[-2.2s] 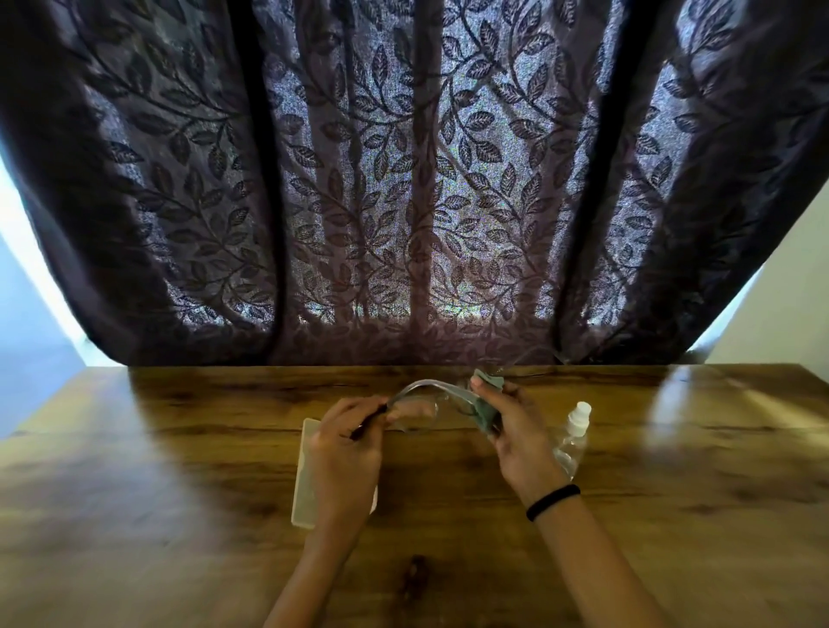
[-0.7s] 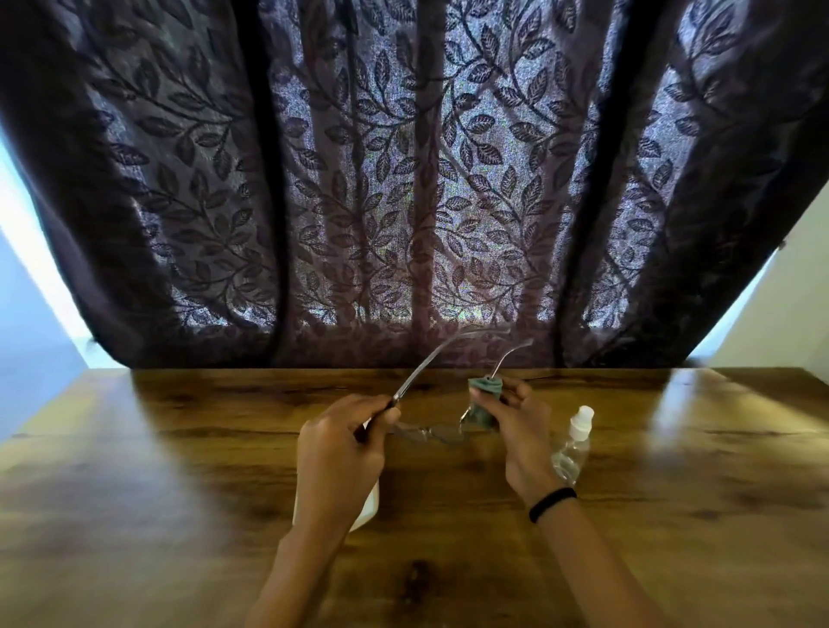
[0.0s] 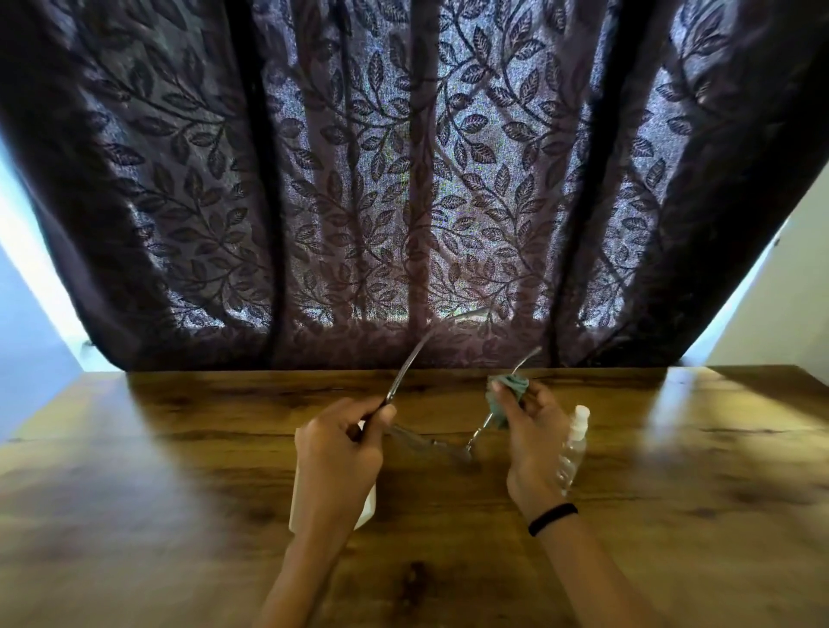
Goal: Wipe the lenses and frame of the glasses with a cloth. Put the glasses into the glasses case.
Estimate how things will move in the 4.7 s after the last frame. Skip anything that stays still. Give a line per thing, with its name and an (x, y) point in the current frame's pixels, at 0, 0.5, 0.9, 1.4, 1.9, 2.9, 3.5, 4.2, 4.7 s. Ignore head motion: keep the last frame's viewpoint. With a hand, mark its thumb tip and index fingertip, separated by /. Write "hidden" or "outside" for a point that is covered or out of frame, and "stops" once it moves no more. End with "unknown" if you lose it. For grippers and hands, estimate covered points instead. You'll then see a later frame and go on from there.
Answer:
clear-framed eyeglasses: (433, 436) (407, 431) (418, 443) (405, 435) (409, 446) (394, 420) (413, 422) (427, 423) (424, 418)
green cleaning cloth: (505, 398) (493, 417) (405, 397) (464, 379) (405, 419) (494, 454) (471, 477) stops
left hand: (391, 409)/(390, 395) (377, 407)/(375, 396) (388, 427)/(406, 413) (394, 424)/(396, 415) (384, 431)/(402, 415) (360, 402)/(356, 385) (365, 396)/(363, 380) (374, 416)/(370, 390) (367, 426)/(383, 398)
right hand: (493, 383)/(509, 375) (483, 406)/(508, 396) (416, 402)/(402, 385) (495, 376)/(479, 365) (422, 408)/(409, 400) (486, 453)/(491, 431) (480, 411)/(475, 385) (487, 412)/(487, 388) (485, 441)/(470, 419)

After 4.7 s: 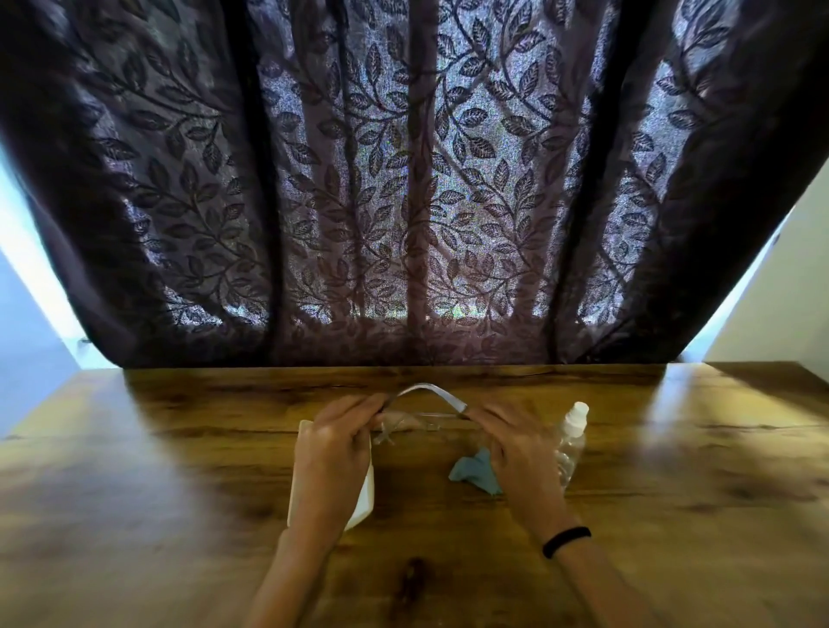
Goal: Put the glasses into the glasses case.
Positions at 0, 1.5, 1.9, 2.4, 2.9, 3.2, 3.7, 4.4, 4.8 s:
clear-framed eyeglasses: (422, 414) (366, 436) (323, 452) (328, 456) (336, 456) (347, 457) (357, 462) (353, 463) (349, 464)
left hand: (366, 423)/(381, 395) (329, 473)/(329, 459) (317, 494)/(309, 496) (363, 498)/(353, 493) (375, 502)/(369, 486) (380, 550)/(377, 522) (382, 553)/(381, 531) (365, 570)/(376, 536) (357, 576)/(371, 535)
right hand: (483, 437)/(469, 416) (422, 406)/(418, 395) (362, 397)/(361, 391) (336, 404)/(339, 407) (354, 408)/(353, 407) (372, 413)/(369, 411) (381, 418)/(383, 421) (372, 420)/(375, 429) (370, 418)/(367, 420)

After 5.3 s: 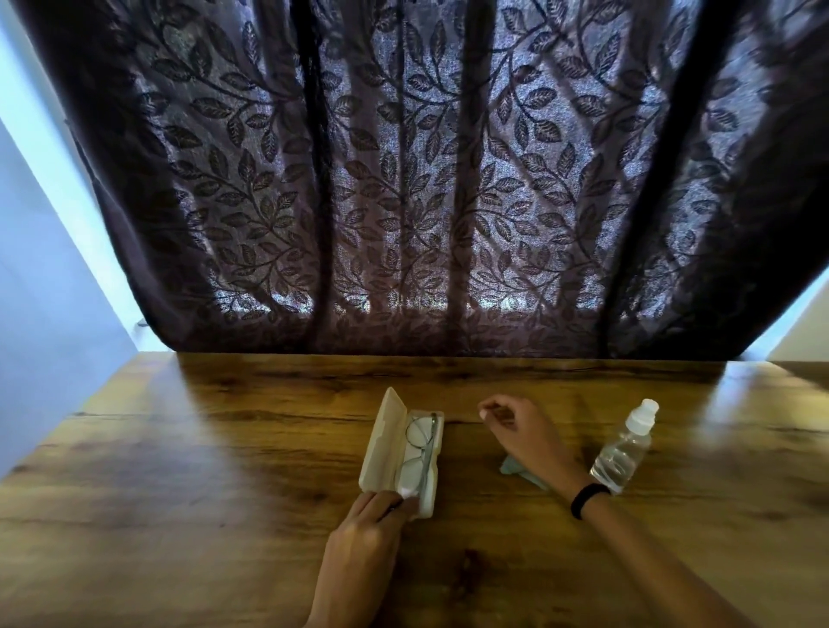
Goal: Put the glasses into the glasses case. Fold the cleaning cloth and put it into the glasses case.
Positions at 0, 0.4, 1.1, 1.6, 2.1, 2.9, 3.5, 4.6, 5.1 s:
clear-framed eyeglasses: (418, 453) (448, 447) stops
green cleaning cloth: (518, 470) (518, 470) (548, 474) (545, 465) (538, 451) (561, 476) (574, 473) (549, 473) (537, 419)
left hand: (403, 560)/(422, 520) (462, 487)/(478, 468) (539, 484)/(543, 448) (531, 447)/(537, 437) (513, 423)/(521, 422) (549, 434)/(552, 425) (553, 434)/(552, 422) (526, 457)/(526, 434) (503, 412)/(506, 396)
right hand: (479, 408)/(474, 406) (554, 452)/(541, 439) (552, 469)/(544, 443) (550, 439)/(545, 432) (546, 439)/(543, 431) (537, 414)/(535, 407) (544, 402)/(550, 397) (558, 420)/(536, 415) (555, 419)/(548, 403)

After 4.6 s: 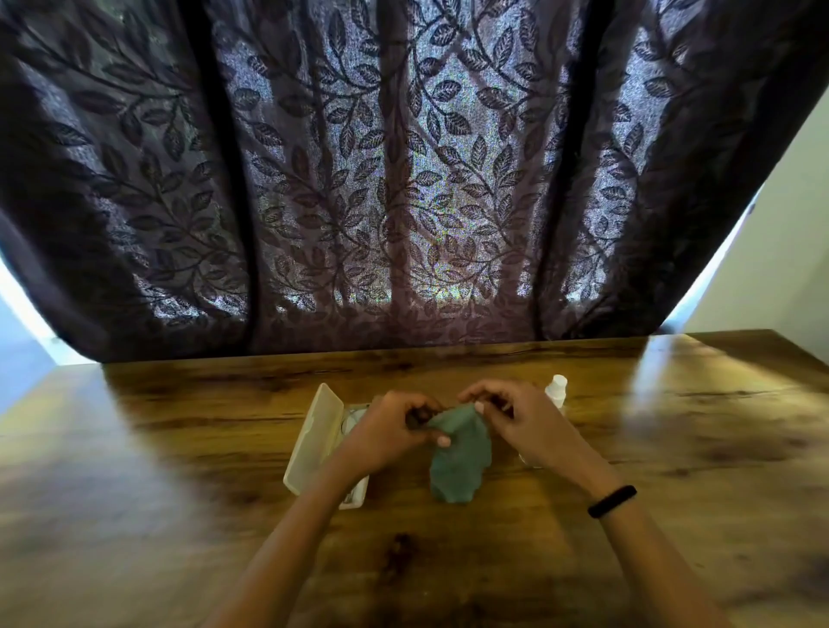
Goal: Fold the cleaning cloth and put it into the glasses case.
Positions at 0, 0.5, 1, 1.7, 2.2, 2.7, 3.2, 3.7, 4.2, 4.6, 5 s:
green cleaning cloth: (460, 452) (450, 402) (449, 465) (447, 456) (448, 455) (447, 445) (445, 448) (443, 449) (385, 432) (349, 451) (349, 449)
left hand: (449, 440)/(449, 418) (427, 399)/(430, 383) (436, 489)/(439, 467) (433, 441)/(417, 419) (436, 472)/(436, 453) (429, 425)/(426, 421) (425, 441)/(425, 418) (432, 453)/(429, 443) (368, 429)/(364, 423) (329, 431)/(327, 427) (337, 410)/(336, 408)
right hand: (476, 402)/(455, 398) (475, 402)/(468, 387) (471, 482)/(462, 470) (468, 435)/(452, 415) (463, 467)/(453, 454) (463, 427)/(456, 425) (463, 433)/(459, 422) (461, 436)/(459, 437) (394, 409)/(395, 403) (339, 422)/(350, 416) (344, 417)/(357, 399)

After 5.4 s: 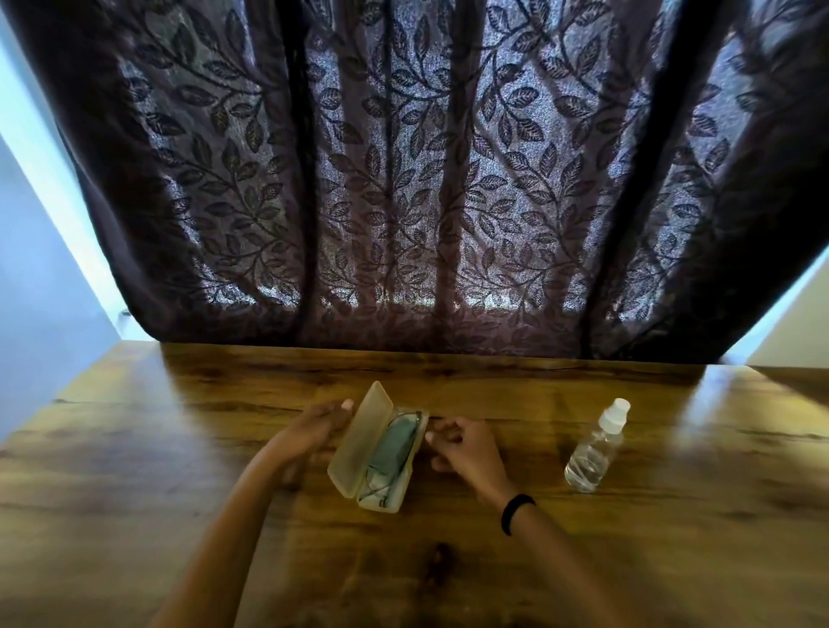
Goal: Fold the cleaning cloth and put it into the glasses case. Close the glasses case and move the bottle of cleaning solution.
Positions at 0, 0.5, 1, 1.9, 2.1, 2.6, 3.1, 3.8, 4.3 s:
translucent white glasses case: (377, 452) (388, 453) (397, 454) (400, 444) (402, 444) (403, 441) (393, 444) stops
small clear spray bottle: (597, 447) (597, 447) (597, 447) (597, 447) (597, 447) (597, 447) (597, 447) (597, 436) (469, 363)
left hand: (356, 403)/(365, 415) (381, 420)/(375, 419) (421, 433)/(383, 409) (392, 422)/(389, 403) (397, 426)/(392, 400) (408, 419)/(400, 396) (484, 407)/(476, 400) (590, 448)/(580, 416) (464, 378)/(453, 358)
right hand: (426, 431)/(430, 427) (420, 454)/(420, 441) (424, 454)/(413, 448) (411, 431)/(413, 439) (417, 431)/(415, 445) (424, 425)/(422, 433) (560, 377)/(559, 367) (597, 409)/(599, 388) (470, 365)/(476, 324)

